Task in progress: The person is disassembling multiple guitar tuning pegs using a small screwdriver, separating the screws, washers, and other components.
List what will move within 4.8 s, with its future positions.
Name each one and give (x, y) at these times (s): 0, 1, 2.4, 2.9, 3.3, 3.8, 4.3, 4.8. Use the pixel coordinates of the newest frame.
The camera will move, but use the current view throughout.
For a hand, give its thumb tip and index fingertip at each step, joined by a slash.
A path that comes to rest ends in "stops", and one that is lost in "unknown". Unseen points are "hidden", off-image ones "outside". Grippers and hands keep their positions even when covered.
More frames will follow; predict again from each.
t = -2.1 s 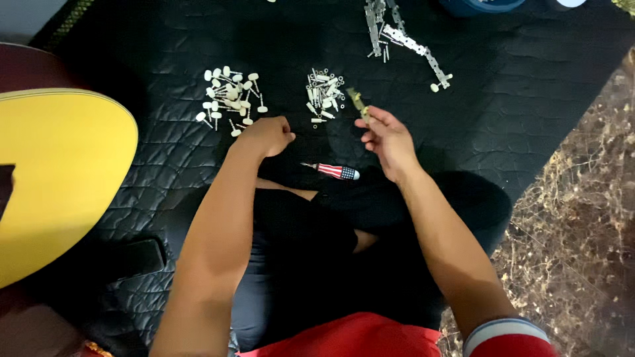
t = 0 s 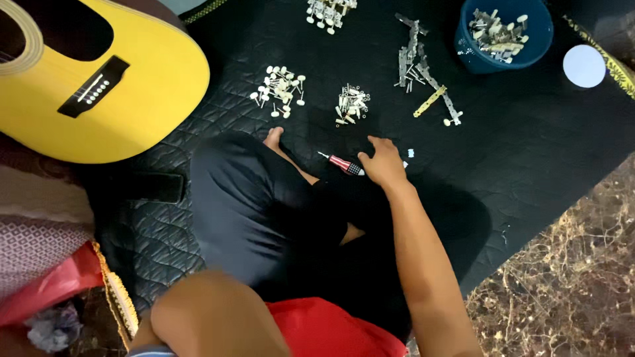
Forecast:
silver tuner strip with white knobs: hidden hidden hidden hidden (341, 11) (334, 1) (361, 1) (353, 54)
right hand: (361, 152)/(370, 137) (353, 157)/(359, 142) (326, 38)/(332, 20) (330, 31)/(336, 16) (334, 23)/(340, 13) (334, 4)/(335, 4) outside (361, 104)/(369, 87)

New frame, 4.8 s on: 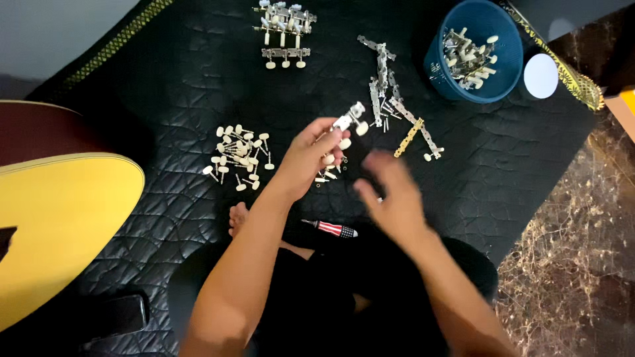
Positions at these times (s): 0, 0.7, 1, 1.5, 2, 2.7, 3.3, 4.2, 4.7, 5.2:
American flag pattern screwdriver: (333, 229) (335, 201) (394, 172) (389, 163) (376, 175) (372, 176) (369, 174) (359, 177) (351, 181) (355, 178)
silver tuner strip with white knobs: (339, 129) (328, 117) (320, 119) (330, 125) (335, 139) (342, 144) (340, 144) (334, 153) stops
tuning peg with white knob: (360, 127) (347, 112) (338, 114) (347, 118) (350, 138) (356, 139) (353, 135) hidden hidden hidden
left hand: (340, 129)/(344, 121) (323, 122)/(326, 114) (317, 122)/(310, 105) (325, 127)/(320, 106) (342, 143)/(341, 118) (349, 145)/(351, 125) (345, 148)/(349, 128) (328, 157)/(336, 139) (325, 153)/(335, 136) (326, 155)/(337, 141)
right hand: (356, 186)/(363, 166) (346, 216)/(336, 199) (396, 180)/(397, 162) (391, 179)/(396, 155) (372, 192)/(383, 166) (373, 190)/(378, 168) (372, 187)/(372, 165) (355, 184)/(355, 165) (346, 191)/(345, 166) (351, 185)/(352, 164)

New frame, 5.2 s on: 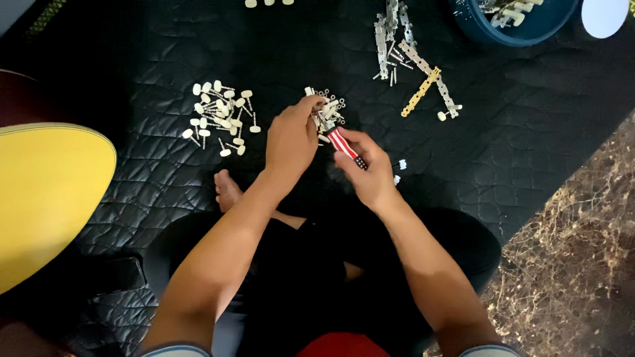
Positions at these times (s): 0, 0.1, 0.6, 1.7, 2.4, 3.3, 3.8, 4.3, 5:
American flag pattern screwdriver: (343, 146) (345, 147) (336, 144) (359, 183) (359, 187) (353, 181) (351, 204) (359, 188) (359, 187)
silver tuner strip with white knobs: (319, 117) (318, 117) (315, 115) (334, 178) stops
left hand: (310, 119)/(322, 101) (309, 120)/(322, 102) (310, 118)/(321, 99) (331, 183)/(333, 167) (331, 180)/(335, 173) stops
right hand: (338, 154)/(341, 130) (336, 155)/(338, 128) (330, 162)/(329, 129) (357, 193)/(353, 178) (357, 196)/(354, 180) (361, 194)/(357, 183) (357, 195)/(351, 182) (357, 204)/(360, 188) (360, 198)/(361, 184)

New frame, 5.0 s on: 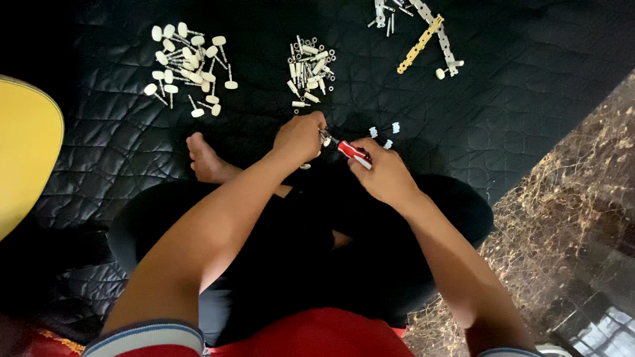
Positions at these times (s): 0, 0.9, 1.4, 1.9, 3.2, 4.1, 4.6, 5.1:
American flag pattern screwdriver: (350, 151) (352, 150) (352, 145) (347, 146) (365, 105) (352, 79) (355, 82) (352, 95)
silver tuner strip with white knobs: (322, 141) (322, 140) (323, 141) (320, 140) (322, 124) (314, 96) (312, 95) (307, 89)
tuning peg with white knob: (326, 141) (326, 141) (326, 141) (323, 141) (332, 117) (320, 95) (319, 92) hidden
left hand: (320, 139)/(321, 132) (319, 139)/(321, 131) (318, 138)/(321, 133) (317, 139)/(318, 132) (324, 118)/(322, 106) (311, 99)/(310, 86) (308, 95)/(309, 83) (300, 90)/(302, 77)
right hand: (351, 163)/(352, 147) (350, 159)/(351, 144) (353, 153)/(346, 140) (351, 158)/(354, 158) (367, 113)/(385, 88) (374, 84)/(382, 61) (375, 85)/(386, 61) (359, 110)/(360, 88)

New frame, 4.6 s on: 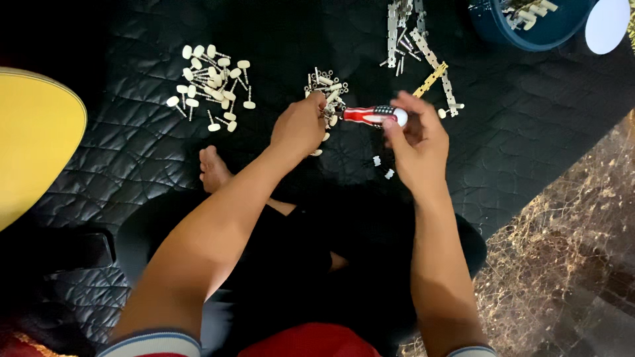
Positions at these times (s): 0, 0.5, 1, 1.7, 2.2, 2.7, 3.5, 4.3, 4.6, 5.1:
American flag pattern screwdriver: (369, 115) (364, 125) (356, 126) (357, 124) (353, 124) (358, 119) (360, 120) (381, 113) (393, 124) (382, 127)
silver tuner strip with white knobs: (325, 122) (321, 116) (322, 112) (319, 114) (317, 113) (320, 109) (319, 112) (321, 119) (331, 115) (344, 117)
tuning peg with white knob: (332, 120) hidden hidden hidden hidden hidden hidden hidden (348, 107) (360, 112)
left hand: (322, 121)/(324, 111) (315, 116)/(317, 105) (315, 112)/(318, 101) (313, 116)/(314, 102) (310, 116)/(313, 103) (313, 113)/(316, 100) (311, 117)/(315, 105) (319, 113)/(323, 101) (339, 109)/(341, 100) (349, 117)/(354, 108)
right hand: (387, 120)/(398, 100) (369, 140)/(372, 121) (352, 136)/(359, 117) (359, 136)/(365, 113) (361, 129)/(361, 118) (368, 122)/(372, 108) (364, 136)/(367, 118) (386, 110)/(397, 96) (378, 124)/(380, 109) (363, 118)/(367, 113)

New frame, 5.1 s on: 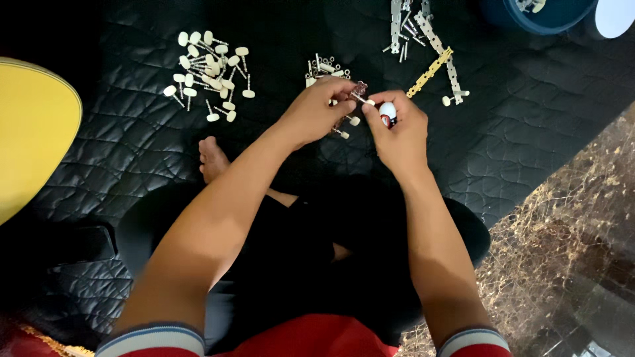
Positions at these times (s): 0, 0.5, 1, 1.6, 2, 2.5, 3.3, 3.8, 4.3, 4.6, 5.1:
American flag pattern screwdriver: (387, 116) (434, 103) (288, 166) (378, 135) (389, 106) (373, 112) (374, 112) (367, 114) (355, 109) (363, 117) (366, 127)
silver tuner strip with white knobs: (347, 106) (344, 112) (303, 36) (314, 46) (333, 49) (347, 52) (347, 55) (347, 73) (336, 79) (338, 80) (341, 85)
tuning peg with white knob: (364, 100) (302, 107) (245, 113) hidden hidden hidden hidden hidden hidden hidden hidden
left hand: (353, 106)/(358, 96) (351, 107)/(350, 110) (301, 28)/(313, 21) (312, 33)/(324, 40) (331, 59)/(340, 36) (343, 68)/(350, 45) (344, 72)/(351, 47) (336, 85)/(351, 64) (329, 89)/(335, 67) (336, 91)/(340, 72) (336, 99)/(339, 82)
right hand: (367, 106)/(371, 101) (411, 96)/(415, 91) (275, 131)/(284, 135) (408, 118)/(402, 124) (388, 120)/(401, 104) (370, 129)/(380, 106) (372, 126)/(379, 105) (372, 122)/(369, 107) (354, 128)/(348, 111) (364, 131)/(369, 101) (362, 139)/(358, 112)

